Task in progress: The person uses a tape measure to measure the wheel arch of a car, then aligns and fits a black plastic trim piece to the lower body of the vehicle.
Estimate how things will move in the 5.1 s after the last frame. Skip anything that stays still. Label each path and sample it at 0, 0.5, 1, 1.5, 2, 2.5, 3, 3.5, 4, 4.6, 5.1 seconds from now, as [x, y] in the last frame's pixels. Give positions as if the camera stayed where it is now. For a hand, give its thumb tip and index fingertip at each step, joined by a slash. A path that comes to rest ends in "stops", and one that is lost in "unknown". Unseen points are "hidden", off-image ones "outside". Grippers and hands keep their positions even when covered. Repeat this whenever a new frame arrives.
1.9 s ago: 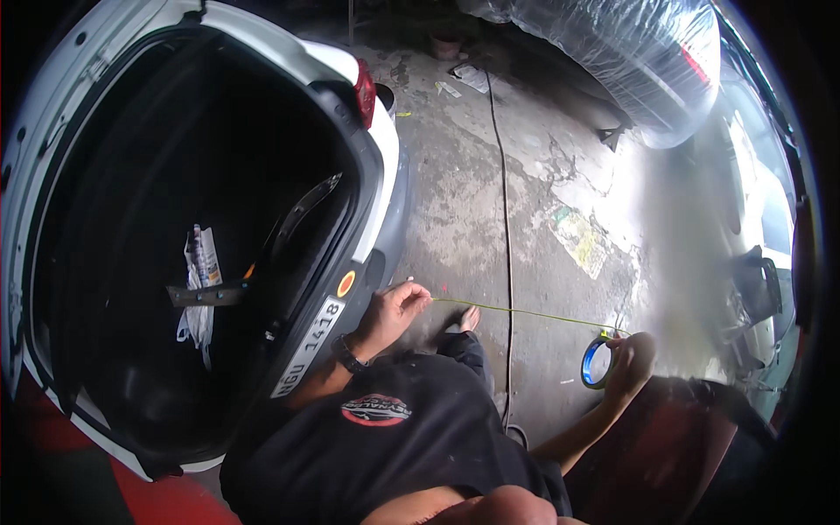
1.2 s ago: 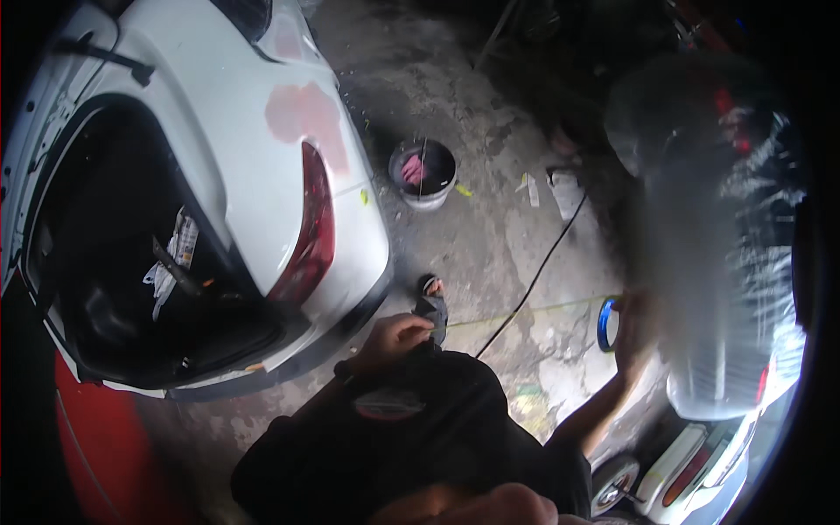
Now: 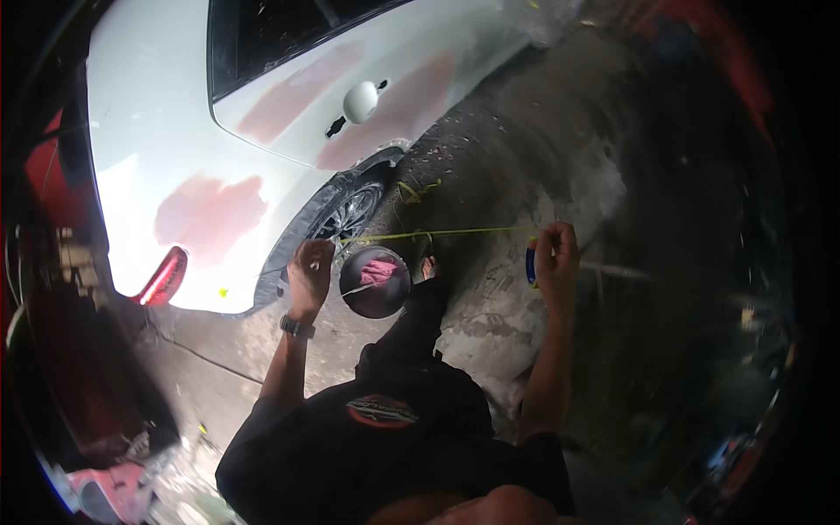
yellow tape roll with blue core: [532, 264] [481, 137] [440, 114] [436, 115] [427, 130] [420, 141] [412, 136] [405, 132] [419, 144] stops
left hand: [332, 247]/[329, 246] [320, 187]/[317, 187] [313, 177]/[310, 176] [295, 170]/[278, 171] [290, 170]/[282, 170] [297, 166]/[288, 167] [286, 171]/[278, 173] [279, 175]/[272, 178] [293, 169]/[286, 171] [299, 166]/[293, 170] [291, 174]/[286, 175]
right hand: [544, 233]/[546, 237] [476, 121]/[477, 121] [439, 95]/[440, 95] [417, 93]/[416, 92] [411, 101]/[411, 102] [405, 108]/[403, 109] [397, 139]/[400, 137] [403, 124]/[405, 122] [406, 113]/[405, 112] stops

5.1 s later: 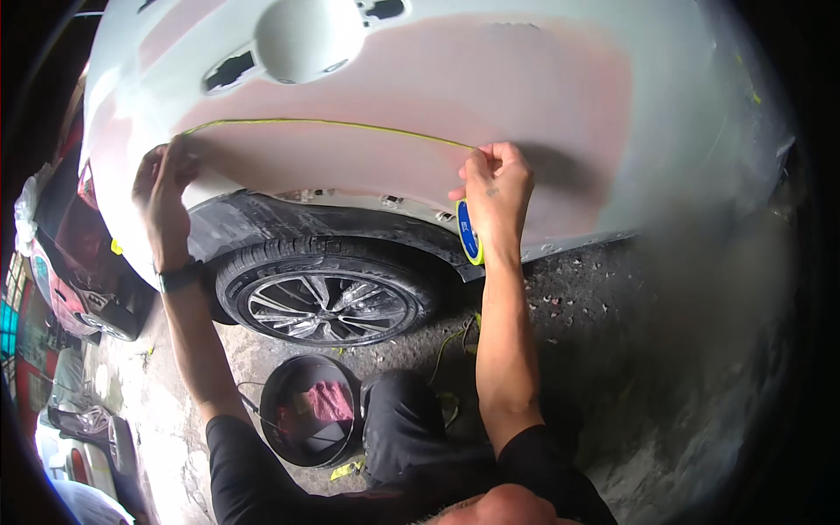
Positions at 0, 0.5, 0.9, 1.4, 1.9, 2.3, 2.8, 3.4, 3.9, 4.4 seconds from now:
yellow tape roll with blue core: [469, 231] [505, 323] [537, 333] [532, 340] [527, 341] [529, 341] [526, 338] [523, 319] [472, 437] hidden
left hand: [170, 147]/[174, 148] [351, 217]/[354, 145] [453, 221]/[464, 149] [466, 215]/[468, 136] [466, 202]/[463, 117] [443, 213]/[436, 126] [414, 314]/[418, 267] [384, 409]/[387, 389] outside/[277, 463] [120, 468]/[138, 466]
right hand: [473, 155]/[473, 154] [494, 283]/[496, 284] [532, 296]/[533, 297] [527, 302]/[528, 304] [525, 303]/[526, 304] [521, 303]/[522, 304] [524, 299]/[526, 302] [503, 296]/[507, 299] outside outside

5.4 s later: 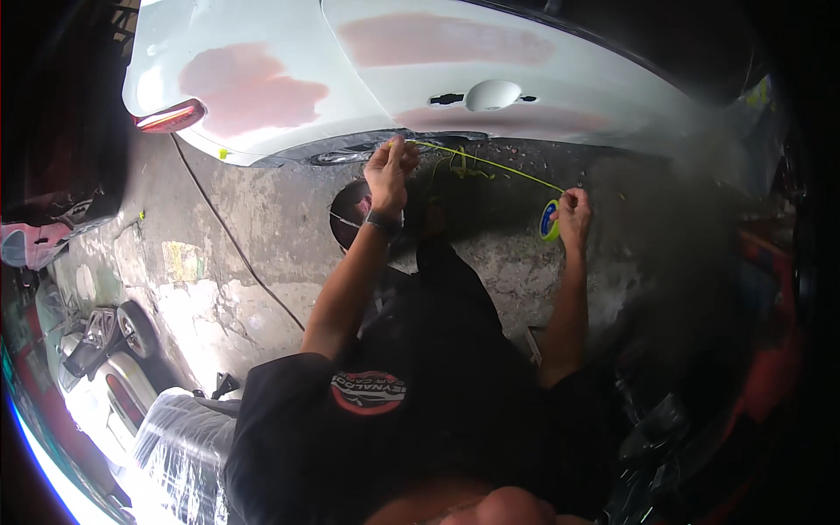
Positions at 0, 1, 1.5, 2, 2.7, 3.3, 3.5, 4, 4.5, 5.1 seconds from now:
yellow tape roll with blue core: [550, 220] [551, 204] [552, 185] [533, 169] [493, 163] [491, 156] [489, 155] [480, 159] [489, 161] [455, 176]
left hand: [400, 141]/[399, 140] [402, 123]/[397, 127] [393, 125]/[391, 135] [380, 123]/[405, 125] [383, 125]/[392, 122] [384, 124]/[392, 122] [383, 125]/[391, 124] [384, 132]/[393, 132] [363, 231]/[366, 230] [391, 249]/[381, 228]
right hand: [565, 193]/[564, 193] [568, 180]/[568, 179] [562, 160]/[562, 160] [539, 137]/[540, 140] [503, 136]/[498, 138] [498, 128]/[493, 131] [498, 129]/[493, 131] [498, 128]/[494, 130] [498, 130]/[495, 131] [451, 169]/[460, 157]

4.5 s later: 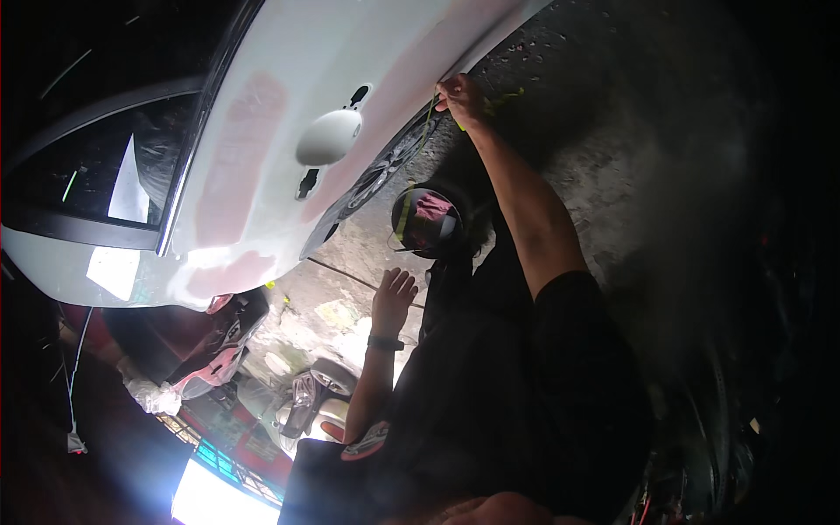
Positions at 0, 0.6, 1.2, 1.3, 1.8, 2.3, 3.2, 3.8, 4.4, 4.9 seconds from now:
yellow tape roll with blue core: [461, 121] [440, 165] [420, 274] [415, 281] [424, 299] [421, 305] [404, 319] [404, 315] [408, 314] [424, 317]
left hand: [391, 278]/[400, 269] [419, 281]/[404, 266] [406, 266]/[409, 261] [402, 271]/[404, 268] [411, 290]/[410, 286] [407, 295]/[410, 296] [396, 313]/[396, 312] [395, 307]/[395, 307] [397, 306]/[399, 305] [412, 309]/[414, 308]
right hand: [439, 84]/[440, 86] [429, 164]/[431, 143] [397, 226]/[397, 207] [402, 185]/[408, 160] [422, 122]/[431, 89] [422, 112]/[435, 77] [401, 132]/[426, 88] [402, 129]/[429, 86] [408, 122]/[438, 79] [411, 136]/[434, 97]

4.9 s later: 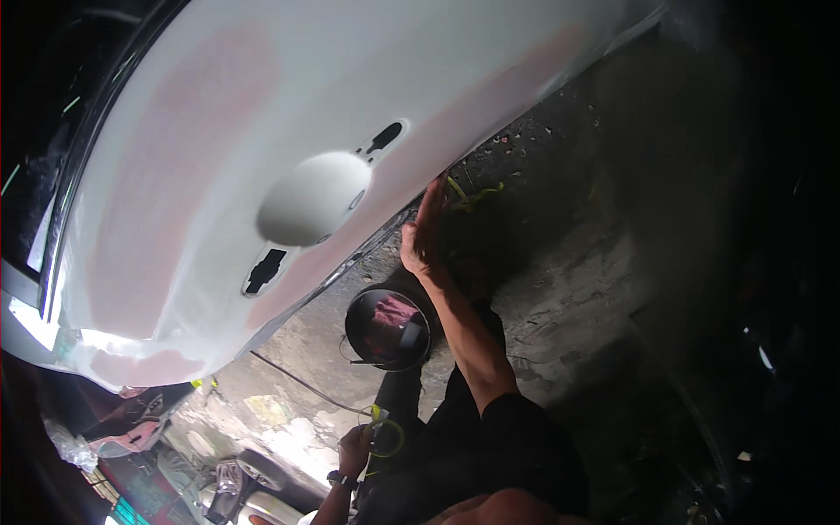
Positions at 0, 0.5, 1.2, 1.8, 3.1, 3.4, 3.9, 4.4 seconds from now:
yellow tape roll with blue core: [385, 438] [392, 440] [391, 442] [340, 434] [407, 506] outside outside outside
left hand: [370, 430]/[372, 427] [377, 435]/[378, 433] [376, 437]/[378, 432] [338, 435]/[333, 419] [359, 498]/[369, 485] outside outside outside
right hand: [406, 224]/[439, 177] [409, 221]/[447, 168] [402, 202]/[456, 149] [438, 411]/[455, 395] [395, 512]/[405, 503] outside outside outside

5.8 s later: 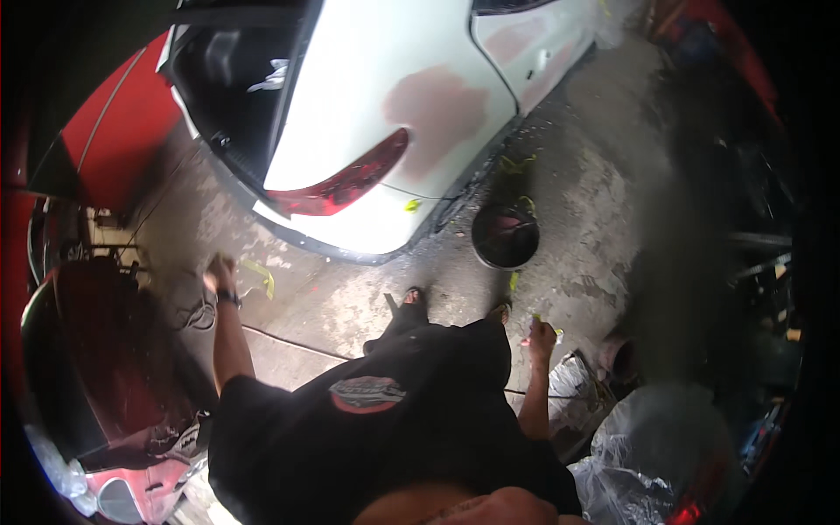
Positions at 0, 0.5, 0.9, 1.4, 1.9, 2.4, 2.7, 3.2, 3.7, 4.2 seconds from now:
yellow tape roll with blue core: [537, 328] hidden hidden hidden [492, 306] [271, 226] [302, 155] [319, 163] hidden hidden
black plastic trim piece: hidden hidden hidden [277, 119] [277, 119] [277, 119] [277, 119] [277, 119] [254, 157] [235, 202]
strip of yellow tape: [261, 273] [254, 99] hidden hidden hidden hidden hidden hidden hidden hidden
left hand: [214, 251]/[223, 258] [225, 100]/[227, 110] [255, 109]/[257, 112] [258, 116]/[257, 117] [279, 189]/[284, 193] [247, 235]/[253, 231] [288, 154]/[293, 162] [294, 152]/[289, 157] [257, 179]/[264, 179] [328, 284]/[327, 280]
right hand: [534, 317]/[529, 330] [527, 372]/[520, 384] [516, 386]/[507, 399] [528, 358]/[520, 376] [497, 303]/[497, 307] [272, 220]/[280, 173] [288, 184]/[308, 133] [293, 195]/[309, 145] [288, 179]/[298, 138] [299, 221]/[299, 165]

